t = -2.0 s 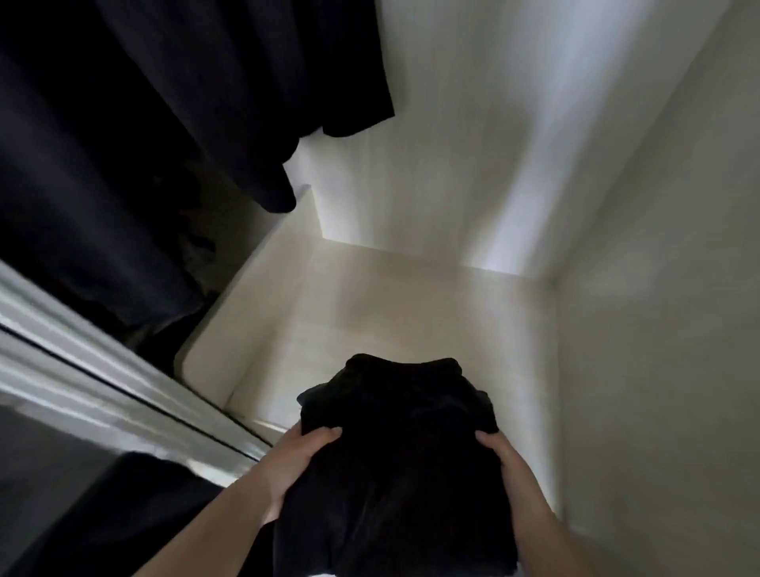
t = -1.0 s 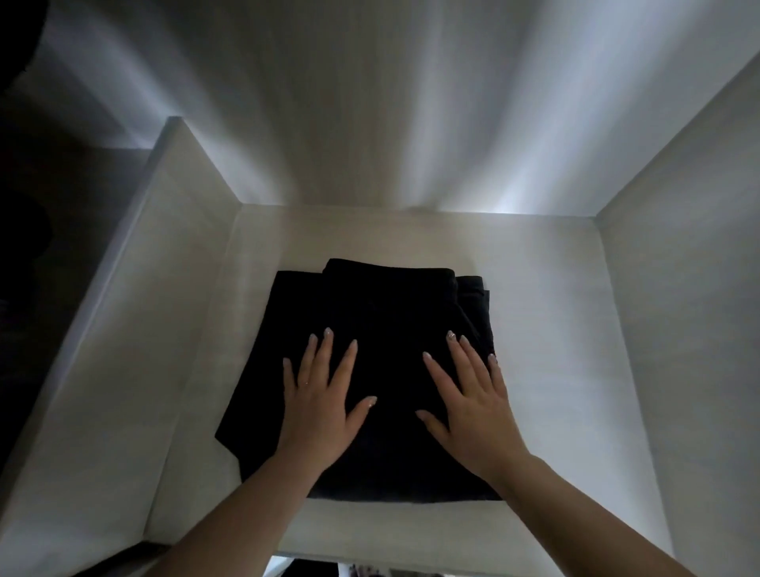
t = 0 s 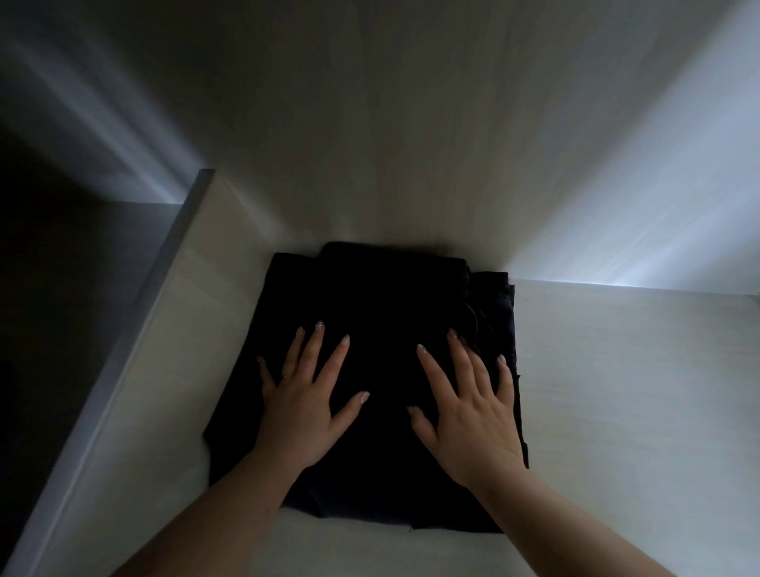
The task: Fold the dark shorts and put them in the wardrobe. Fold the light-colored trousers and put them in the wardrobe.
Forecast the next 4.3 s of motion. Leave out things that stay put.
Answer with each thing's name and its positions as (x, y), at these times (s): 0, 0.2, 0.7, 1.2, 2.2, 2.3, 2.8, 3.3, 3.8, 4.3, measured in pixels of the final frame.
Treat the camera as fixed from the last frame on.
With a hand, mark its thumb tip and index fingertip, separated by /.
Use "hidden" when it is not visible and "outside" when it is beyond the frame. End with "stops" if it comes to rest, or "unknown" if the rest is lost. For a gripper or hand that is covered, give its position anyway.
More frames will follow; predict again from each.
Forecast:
dark grey folded shorts: (380, 387) (380, 383) (380, 370) (380, 370) hidden hidden hidden hidden hidden hidden
left hand: (365, 390)/(345, 337) (365, 389)/(345, 338) (368, 463)/(360, 429) unknown
right hand: (413, 405)/(427, 349) (412, 401)/(426, 348) (459, 475)/(441, 409) unknown

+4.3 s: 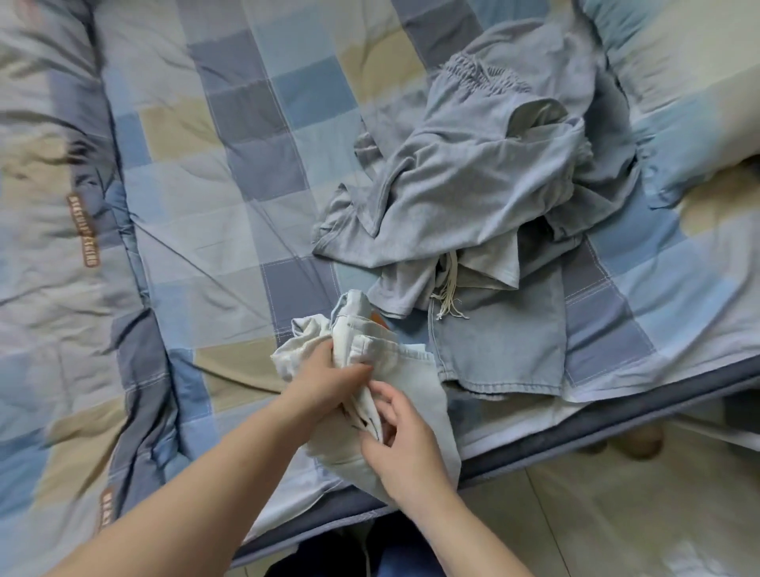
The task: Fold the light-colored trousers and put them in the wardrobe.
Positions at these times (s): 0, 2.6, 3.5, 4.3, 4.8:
off-white trousers: (374, 393) hidden outside outside outside

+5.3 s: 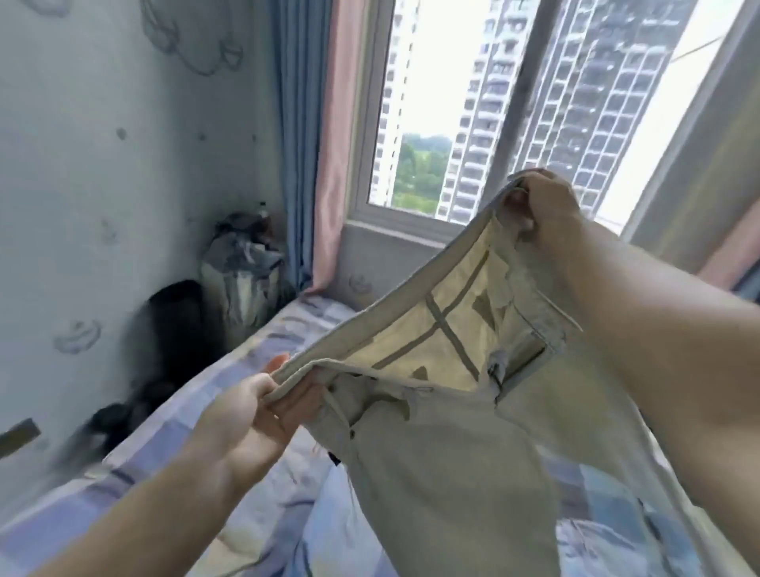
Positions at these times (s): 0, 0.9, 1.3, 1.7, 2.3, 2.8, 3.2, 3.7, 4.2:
off-white trousers: (487, 440) outside outside outside (290, 558) (290, 558) (290, 558) (374, 566) (372, 551)
left hand: (281, 393)/(291, 357) outside (51, 510)/(60, 503) (84, 508)/(85, 500) (186, 508)/(195, 501) outside outside outside (450, 525)/(464, 535)
right hand: (527, 194)/(509, 183) (161, 390)/(172, 381) (143, 503)/(172, 490) (150, 485)/(150, 485) (249, 544)/(259, 533) outside outside outside outside

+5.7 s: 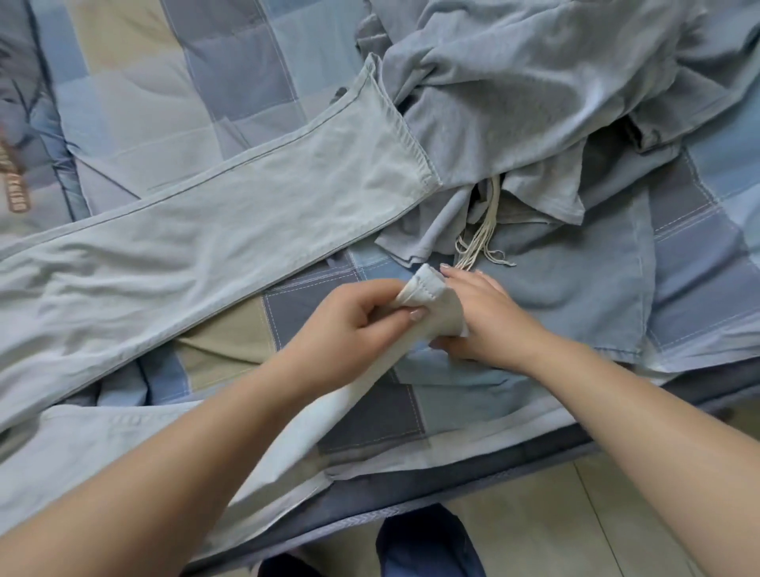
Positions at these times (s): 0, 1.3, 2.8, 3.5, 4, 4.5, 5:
off-white trousers: (166, 292) (123, 438) (87, 361) (202, 294) (222, 283) (222, 283) (221, 264)
left hand: (425, 314)/(439, 319) (173, 569)/(182, 551) outside outside outside (246, 362)/(244, 362) (312, 319)/(321, 310)
right hand: (424, 343)/(411, 292) (318, 498)/(321, 491) outside outside (52, 288)/(38, 278) (407, 348)/(388, 311) (440, 358)/(422, 334)

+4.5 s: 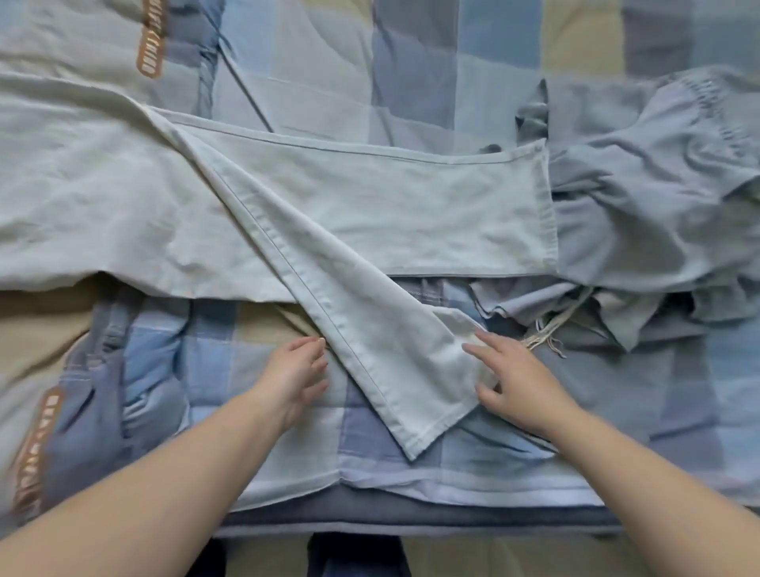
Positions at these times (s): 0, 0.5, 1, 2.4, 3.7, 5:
off-white trousers: (249, 220) (257, 213) (351, 244) (331, 273) (178, 213) outside
left hand: (325, 342)/(327, 342) (428, 337)/(440, 333) (499, 108)/(510, 121) (549, 301)/(569, 273) (27, 34)/(6, 29) outside
right hand: (479, 395)/(464, 353) (480, 409)/(475, 383) (574, 240)/(563, 244) (551, 358)/(549, 355) outside (14, 249)/(11, 226)

